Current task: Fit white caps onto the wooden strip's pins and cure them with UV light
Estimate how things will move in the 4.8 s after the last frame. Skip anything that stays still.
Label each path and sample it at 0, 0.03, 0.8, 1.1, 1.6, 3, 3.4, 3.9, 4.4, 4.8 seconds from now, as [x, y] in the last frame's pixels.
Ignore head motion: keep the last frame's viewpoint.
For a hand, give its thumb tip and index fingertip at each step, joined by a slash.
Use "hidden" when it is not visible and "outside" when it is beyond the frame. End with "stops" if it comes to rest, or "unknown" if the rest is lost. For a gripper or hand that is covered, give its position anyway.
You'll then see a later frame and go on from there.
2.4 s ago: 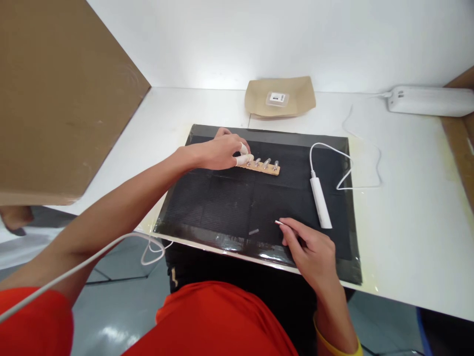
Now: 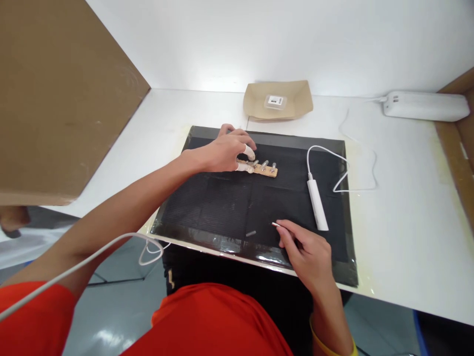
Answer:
left hand: [250, 166]/[249, 165] [250, 166]/[249, 164] [250, 169]/[252, 161] [252, 170]/[252, 167] [252, 168]/[250, 167] [249, 172]/[253, 161] [250, 169]/[251, 164] [246, 168]/[242, 165] [242, 168]/[245, 156] [239, 174]/[241, 160]

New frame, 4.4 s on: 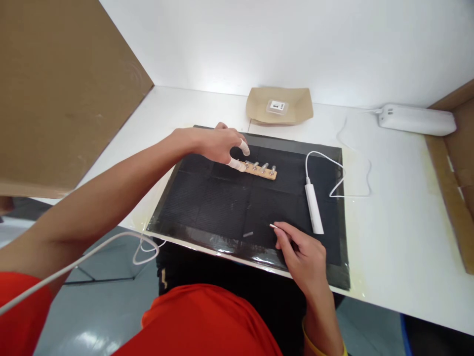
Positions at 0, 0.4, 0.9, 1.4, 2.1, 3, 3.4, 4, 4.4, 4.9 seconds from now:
translucent tube cap: [247, 163] [247, 163] [247, 163] [251, 166] [246, 157] [244, 156] [248, 161] [246, 172] [241, 175] [244, 175]
left hand: [242, 169]/[245, 158] [239, 175]/[242, 162] [238, 168]/[241, 156] [245, 164]/[248, 163] [244, 156]/[254, 159] [241, 153]/[239, 159] [245, 159]/[248, 162] [244, 173]/[243, 171] [242, 190]/[238, 172] [246, 175]/[244, 171]

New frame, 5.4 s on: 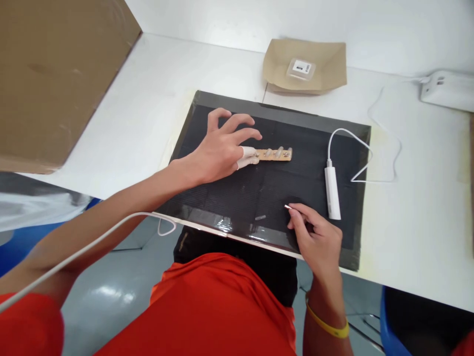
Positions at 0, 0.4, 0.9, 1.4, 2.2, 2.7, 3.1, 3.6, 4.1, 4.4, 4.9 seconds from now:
left hand: [256, 154]/[250, 158] [257, 153]/[253, 157] [258, 148]/[257, 148] [256, 145]/[261, 148] [265, 150]/[257, 148] [261, 140]/[253, 145] [264, 158]/[257, 154] [264, 159]/[259, 159] [259, 163]/[254, 161] [257, 162]/[258, 152] [264, 158]/[259, 156]

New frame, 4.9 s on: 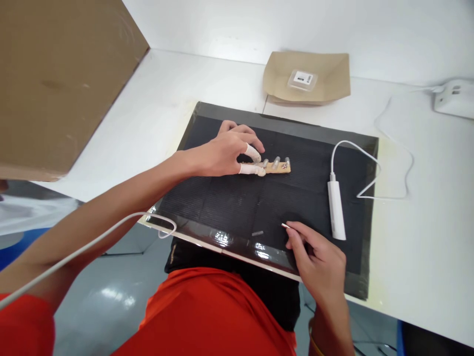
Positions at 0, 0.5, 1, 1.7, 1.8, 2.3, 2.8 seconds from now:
small white rod: [285, 225] [285, 226] [285, 226] [285, 226] [284, 226] [292, 229] [299, 195]
left hand: [262, 170]/[258, 168] [261, 173]/[252, 167] [260, 174]/[248, 168] [257, 186]/[259, 155] [249, 191]/[257, 151] [238, 188]/[238, 136] [231, 193]/[227, 145]
right hand: [290, 228]/[284, 224] [290, 227]/[284, 224] [290, 228]/[283, 224] [290, 228]/[283, 224] [290, 229]/[284, 225] [296, 231]/[288, 228] [302, 186]/[295, 173]

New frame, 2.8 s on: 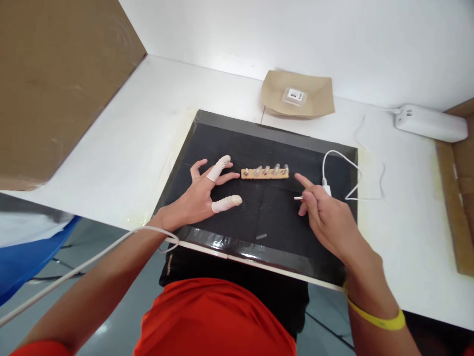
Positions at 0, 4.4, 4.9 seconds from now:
small white rod: [298, 199] [277, 325] [313, 256]
left hand: [238, 198]/[233, 153] [234, 181]/[235, 167] [261, 248]/[268, 230]
right hand: [302, 190]/[293, 178] outside/[286, 346] [317, 249]/[326, 263]

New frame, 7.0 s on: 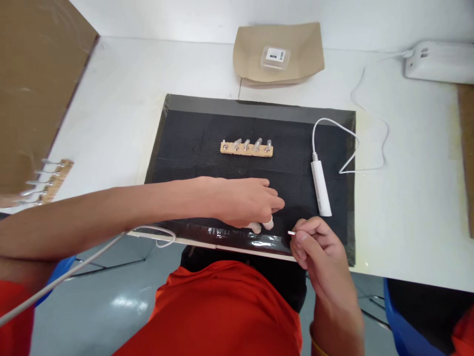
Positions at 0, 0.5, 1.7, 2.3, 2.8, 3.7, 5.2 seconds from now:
translucent tube cap: [261, 226] [230, 159] [219, 144] [222, 148] [224, 147] [224, 148] [221, 144]
left hand: [254, 220]/[253, 225] [227, 162]/[231, 162] [212, 144]/[214, 141] [222, 150]/[224, 140] [220, 145]/[222, 144] [219, 150]/[222, 145] [216, 142]/[220, 142]
right hand: [294, 226]/[301, 238] [295, 229]/[301, 240] [299, 229]/[303, 242] [301, 228]/[305, 239] [301, 227]/[305, 239] [302, 229]/[306, 239] [304, 231]/[308, 239]

